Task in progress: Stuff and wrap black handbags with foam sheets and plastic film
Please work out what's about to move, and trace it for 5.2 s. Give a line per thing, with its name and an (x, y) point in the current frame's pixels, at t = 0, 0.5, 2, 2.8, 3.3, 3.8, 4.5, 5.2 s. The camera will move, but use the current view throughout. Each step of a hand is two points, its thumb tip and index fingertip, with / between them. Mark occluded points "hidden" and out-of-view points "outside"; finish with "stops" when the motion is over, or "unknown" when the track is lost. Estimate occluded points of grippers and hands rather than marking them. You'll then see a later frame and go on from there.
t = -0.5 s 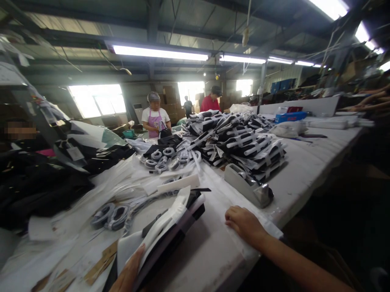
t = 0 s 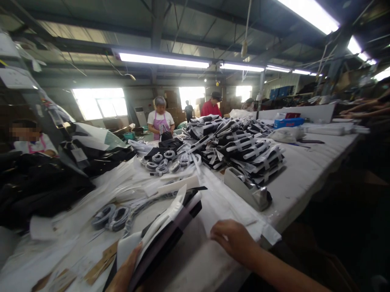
black handbag with foam padding: hidden (156, 234) (163, 250) hidden hidden (163, 246) (162, 247) (166, 246)
translucent plastic film strip: hidden (177, 212) (188, 226) hidden hidden (186, 221) stops
long translucent plastic film strip: (211, 225) (186, 246) hidden (151, 220) (145, 208) (148, 254) (156, 270) (164, 281)
right hand: (213, 239)/(213, 242) (175, 282)/(177, 237) (174, 287)/(164, 272) (145, 222)/(148, 220) (141, 226)/(145, 221) (156, 261)/(144, 272) (162, 283)/(153, 286) outside

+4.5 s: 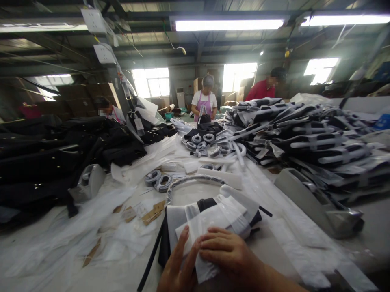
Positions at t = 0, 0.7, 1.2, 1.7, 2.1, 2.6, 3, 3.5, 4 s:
long translucent plastic film strip: (200, 243) (206, 256) (209, 270) (208, 259) (205, 258) (203, 243) (201, 238) (203, 240) (207, 269)
left hand: (188, 262)/(196, 244) (193, 265)/(205, 249) (190, 262)/(204, 247) (192, 262)/(206, 247) (195, 263)/(207, 247) (195, 263)/(206, 246) (199, 268)/(203, 243) (197, 261)/(205, 254) (197, 261)/(206, 255)
right hand: (209, 260)/(200, 258) outside outside outside (221, 282)/(215, 284) (206, 261)/(208, 250) (209, 249)/(210, 253) (233, 286)/(213, 274) outside

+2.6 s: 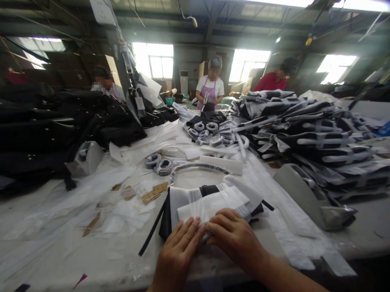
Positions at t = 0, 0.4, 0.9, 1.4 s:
long translucent plastic film strip: (203, 225) (201, 220) (202, 222) (205, 247)
right hand: (205, 240)/(207, 231) (208, 230)/(209, 234) (229, 263)/(210, 252) (221, 284)/(211, 278)

